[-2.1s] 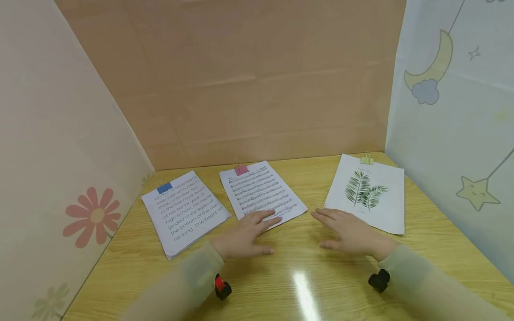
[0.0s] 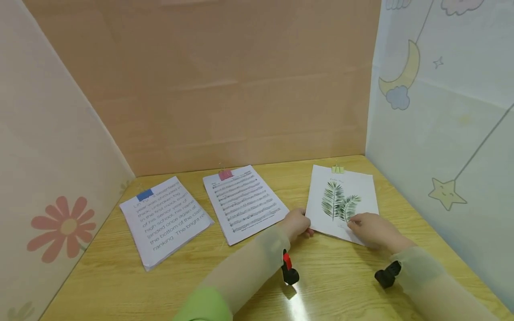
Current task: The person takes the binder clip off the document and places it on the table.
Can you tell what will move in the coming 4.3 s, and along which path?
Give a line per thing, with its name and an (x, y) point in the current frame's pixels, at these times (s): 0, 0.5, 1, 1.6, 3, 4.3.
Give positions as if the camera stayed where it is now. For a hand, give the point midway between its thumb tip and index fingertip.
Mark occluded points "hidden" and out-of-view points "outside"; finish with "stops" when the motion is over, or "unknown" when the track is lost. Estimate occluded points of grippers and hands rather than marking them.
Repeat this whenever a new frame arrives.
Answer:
paper stack with leaf print: (341, 203) (340, 221) (335, 236) (329, 245) (318, 234) (280, 239)
yellow binder clip: (338, 169) (339, 181) (342, 192) (335, 198) (315, 177) (265, 182)
left hand: (316, 224) (306, 237) (296, 251) (289, 266) (279, 275) (259, 171)
right hand: (355, 226) (364, 219) (369, 214) (369, 216) (351, 183) (300, 179)

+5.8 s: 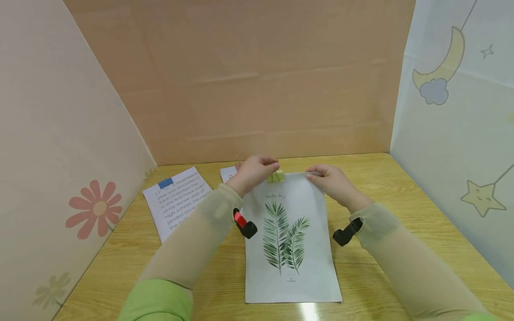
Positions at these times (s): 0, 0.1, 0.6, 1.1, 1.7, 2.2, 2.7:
paper stack with leaf print: (289, 237) (289, 237) (293, 234) (311, 234) (334, 236) (356, 236) (373, 237)
yellow binder clip: (276, 177) (275, 174) (269, 167) (268, 173) (280, 185) (299, 198) (315, 217)
left hand: (283, 164) (282, 161) (276, 154) (275, 161) (288, 173) (309, 188) (326, 208)
right hand: (311, 176) (311, 176) (318, 173) (336, 172) (362, 176) (385, 179) (403, 184)

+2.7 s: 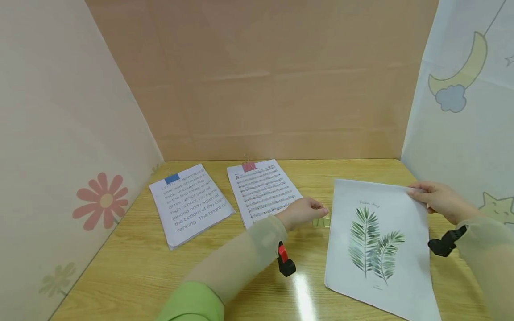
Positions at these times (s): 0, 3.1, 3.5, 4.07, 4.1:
paper stack with leaf print: (380, 245) (395, 246) (391, 232) (390, 213) (390, 213)
yellow binder clip: (321, 221) (330, 229) stops
left hand: (333, 213) (367, 288) (374, 283) (341, 268) (336, 265)

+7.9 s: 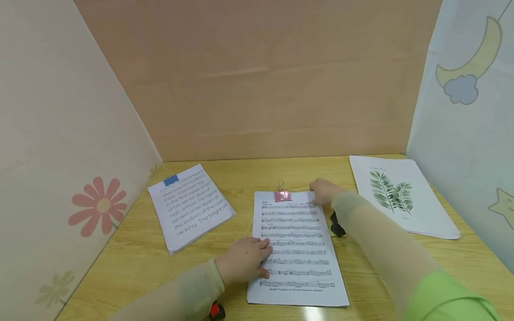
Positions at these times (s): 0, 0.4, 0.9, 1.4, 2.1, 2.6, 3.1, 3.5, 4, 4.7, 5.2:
pink binder clip: (283, 195) (281, 194) (279, 192) (279, 189) (278, 187) (278, 187) (280, 185) (280, 183) (279, 173) (272, 173) (264, 199)
left hand: (276, 266) (275, 262) (271, 211) (274, 179) (283, 170) (285, 171) (287, 168) (286, 166) (282, 158) (274, 158) (269, 184)
right hand: (316, 199) (314, 190) (314, 188) (317, 185) (318, 183) (320, 182) stops

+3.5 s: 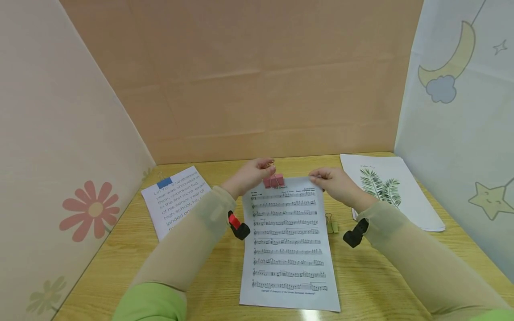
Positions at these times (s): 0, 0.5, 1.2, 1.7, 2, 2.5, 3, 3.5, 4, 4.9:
sheet music stack: (288, 241) (286, 242) (287, 244) (289, 239) (288, 238) (287, 233) (287, 232) (286, 231) stops
pink binder clip: (274, 181) (272, 171) (266, 172) (259, 198) (252, 213) (238, 225) (234, 236) (235, 234) stops
left hand: (279, 164) (275, 156) (267, 157) (263, 182) (256, 197) (243, 211) (238, 219) (237, 217) (255, 223) (273, 280)

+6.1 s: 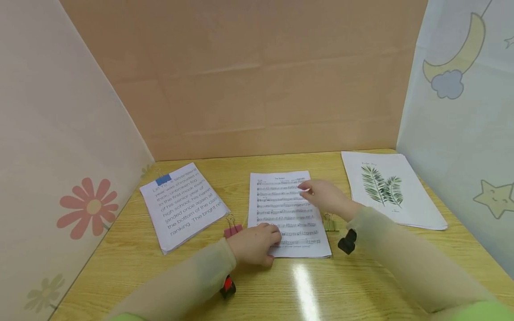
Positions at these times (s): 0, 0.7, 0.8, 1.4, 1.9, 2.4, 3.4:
yellow binder clip: (331, 225) (340, 224) (342, 223) (345, 223) (349, 224) (353, 223) (361, 222)
sheet music stack: (285, 212) (290, 195) (292, 194) (298, 189) (303, 186) (310, 185) (310, 185)
pink binder clip: (233, 231) (233, 231) (233, 231) (233, 231) (233, 231) (233, 231) (245, 254)
text document with blue clip: (183, 205) (183, 205) (183, 205) (183, 205) (183, 205) (183, 203) (218, 212)
left hand: (280, 256) (286, 236) (288, 234) (281, 216) (197, 194) (163, 209) (199, 212)
right hand: (304, 193) (302, 232) (302, 229) (306, 222) (312, 218) (322, 217) (321, 218)

